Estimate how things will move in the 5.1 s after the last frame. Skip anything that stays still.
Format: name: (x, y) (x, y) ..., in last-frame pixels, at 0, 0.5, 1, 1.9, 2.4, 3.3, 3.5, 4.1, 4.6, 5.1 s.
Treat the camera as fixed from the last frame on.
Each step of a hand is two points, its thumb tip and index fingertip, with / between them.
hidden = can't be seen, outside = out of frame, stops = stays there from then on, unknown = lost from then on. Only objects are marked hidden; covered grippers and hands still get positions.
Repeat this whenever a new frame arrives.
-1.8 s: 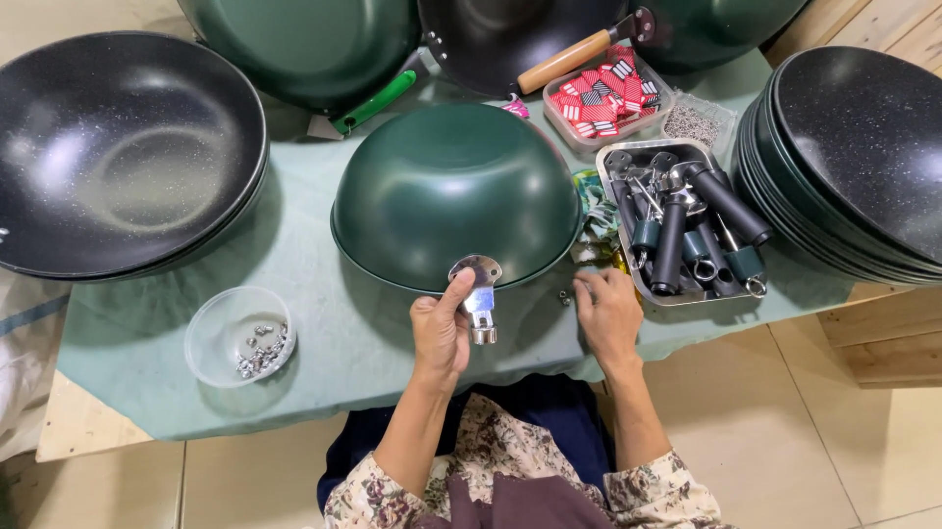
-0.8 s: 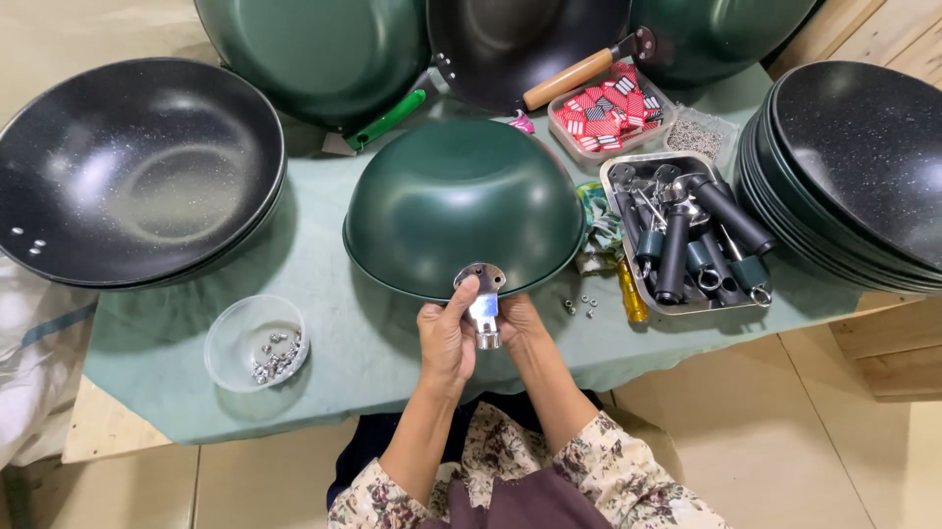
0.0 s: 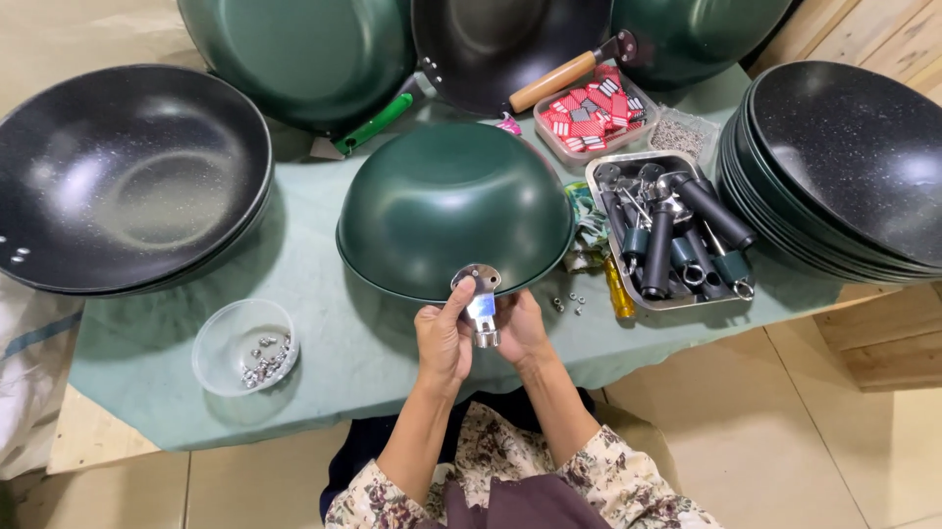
small steel nut: (573, 297) hidden hidden (469, 271) (469, 272) (468, 274) hidden hidden hidden hidden
right hand: (505, 263)/(480, 264) (555, 302)/(554, 290) (574, 302)/(577, 295) (477, 274)/(470, 266) (477, 277)/(473, 269) (477, 273)/(467, 270) (474, 279)/(472, 273) (474, 280)/(474, 263) (475, 279)/(473, 269) (522, 273)/(482, 271)

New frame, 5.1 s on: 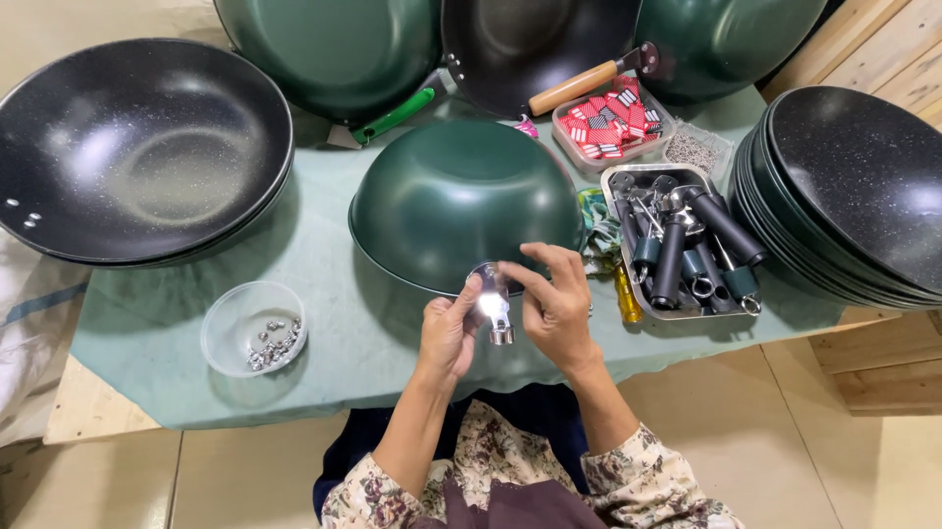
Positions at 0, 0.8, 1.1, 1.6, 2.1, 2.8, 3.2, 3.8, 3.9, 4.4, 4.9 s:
right hand: (539, 273)/(502, 267) (533, 278)/(499, 282) (494, 271)/(490, 268) (497, 273)/(493, 270) (492, 274)/(495, 271) (518, 311)/(514, 302) (519, 313)/(510, 306) (582, 298)/(578, 288) (602, 298)/(597, 291) (574, 306)/(575, 304) (510, 283)/(517, 275)

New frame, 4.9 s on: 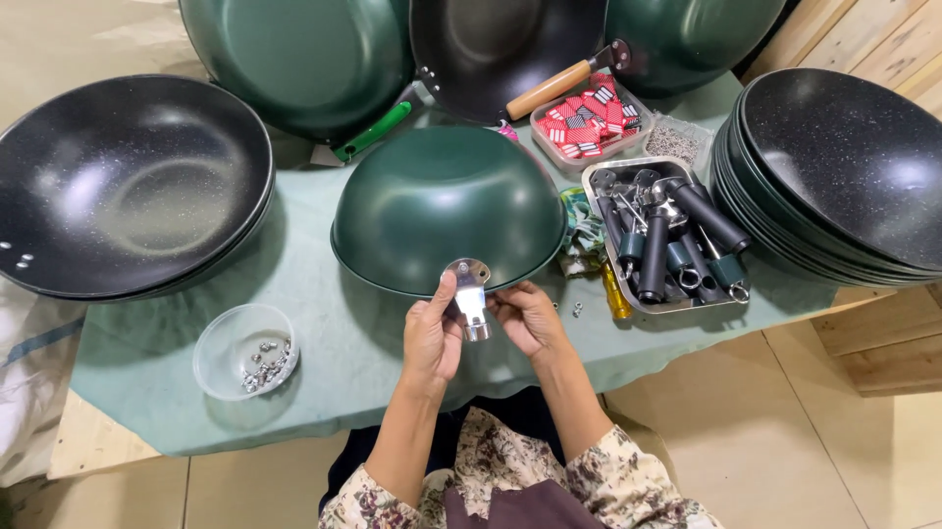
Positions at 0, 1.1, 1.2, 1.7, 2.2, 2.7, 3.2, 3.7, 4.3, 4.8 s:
small steel nut: (555, 308) (555, 308) (555, 308) (555, 308) (555, 308) (555, 304) (555, 300) (555, 296) (480, 286) (479, 287)
left hand: (453, 277)/(464, 283) (464, 290)/(464, 285) (470, 291)/(464, 279) (471, 292)/(465, 281) (469, 293)/(465, 284) (475, 293)/(472, 298) (474, 292)/(475, 307) (474, 295)/(475, 300) stops
right hand: (493, 290)/(501, 282) (484, 279)/(481, 257) (486, 278)/(482, 257) (488, 278)/(483, 262) (488, 292)/(488, 268) (538, 302)/(538, 276) (554, 311)/(559, 306) (553, 299)/(556, 292) (483, 289)/(488, 278) (479, 288)/(490, 282)

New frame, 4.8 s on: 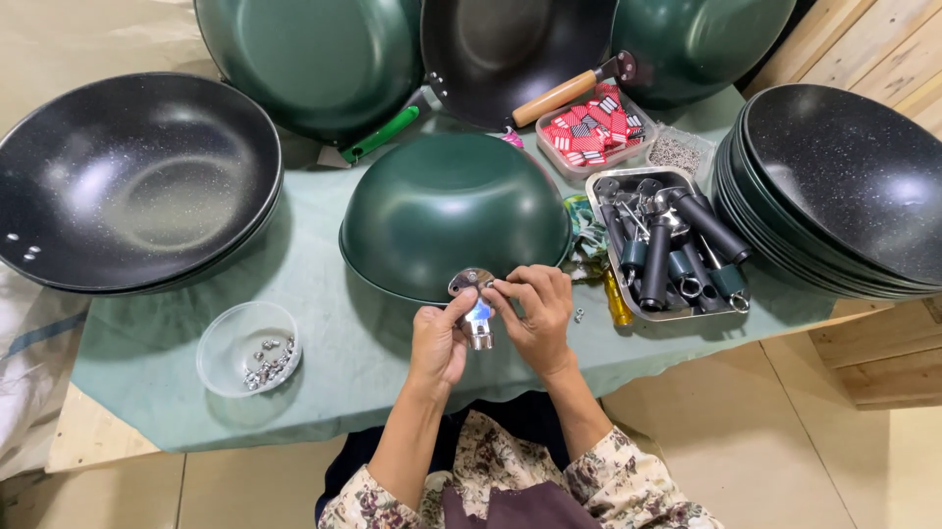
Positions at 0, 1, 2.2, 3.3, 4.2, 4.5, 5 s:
left hand: (478, 287)/(477, 297) (478, 295)/(477, 297) (481, 294)/(478, 306) (464, 305)/(455, 302) (455, 297)/(450, 295) stops
right hand: (485, 287)/(496, 282) (536, 292)/(504, 277) (498, 290)/(494, 283) (573, 321)/(580, 313) (491, 308)/(491, 297) (472, 300)/(471, 278) (470, 297)/(468, 272)

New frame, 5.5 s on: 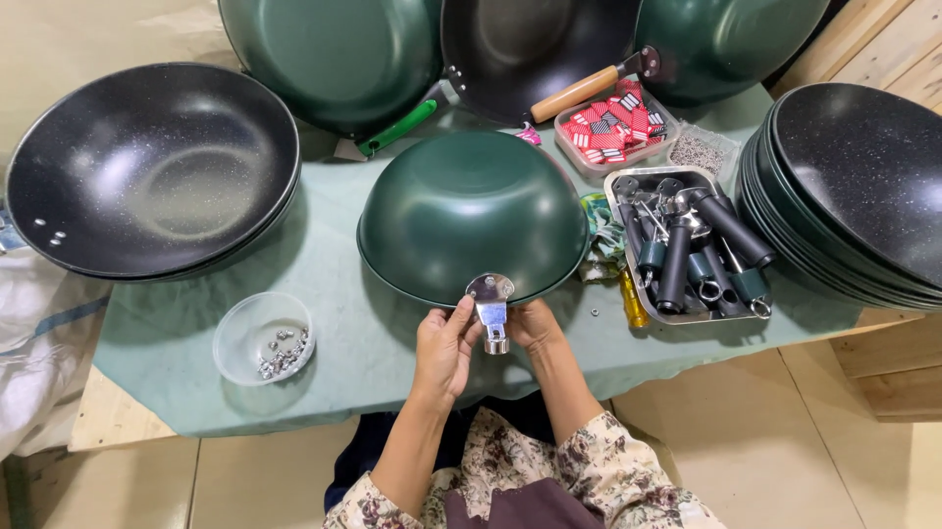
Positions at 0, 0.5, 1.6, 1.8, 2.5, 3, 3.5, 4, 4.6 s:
chrome handle bracket: (492, 312) (493, 309) (496, 309) (497, 309) (496, 331) (496, 331) (498, 333) (497, 333) (494, 322)
small steel nut: (595, 312) (595, 312) (594, 306) (594, 306) hidden hidden hidden hidden (471, 301)
right hand: (499, 308)/(496, 280) (529, 308)/(531, 289) (595, 318)/(598, 314) (594, 307)/(593, 302) (471, 292)/(474, 289) (471, 291)/(478, 290) (473, 297)/(478, 298) (475, 300)/(467, 289) (503, 291)/(479, 295)

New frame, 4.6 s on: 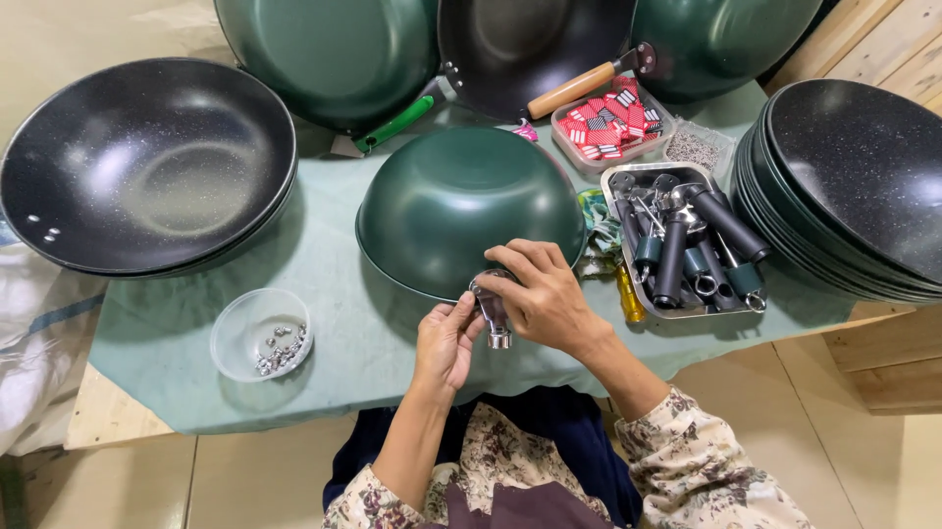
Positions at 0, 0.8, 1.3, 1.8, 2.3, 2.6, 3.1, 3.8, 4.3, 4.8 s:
green wok with black interior: (469, 215) (471, 214) (470, 214) (470, 215) (470, 220) (468, 227) (483, 241) (483, 191) (480, 178) (471, 189)
chrome handle bracket: (495, 312) (492, 310) (495, 320) (493, 322) (483, 316) (472, 327) (466, 346) (393, 282) (328, 233) (327, 215)
left hand: (468, 292)/(466, 302) (467, 295)/(463, 304) (465, 295)/(463, 305) (465, 297)/(463, 307) (460, 303)/(455, 316) (444, 313)/(439, 325) (414, 307)/(370, 260) (383, 280)/(360, 227) (397, 276)/(390, 257) (420, 287)/(410, 287)
right hand: (504, 278)/(481, 283) (505, 286)/(490, 296) (478, 287)/(468, 289) (473, 289)/(474, 289) (568, 278)/(563, 272) (549, 288)/(548, 298) (559, 305)/(554, 316) (547, 243)/(542, 236) (542, 248)/(552, 234) (566, 268)/(580, 252)

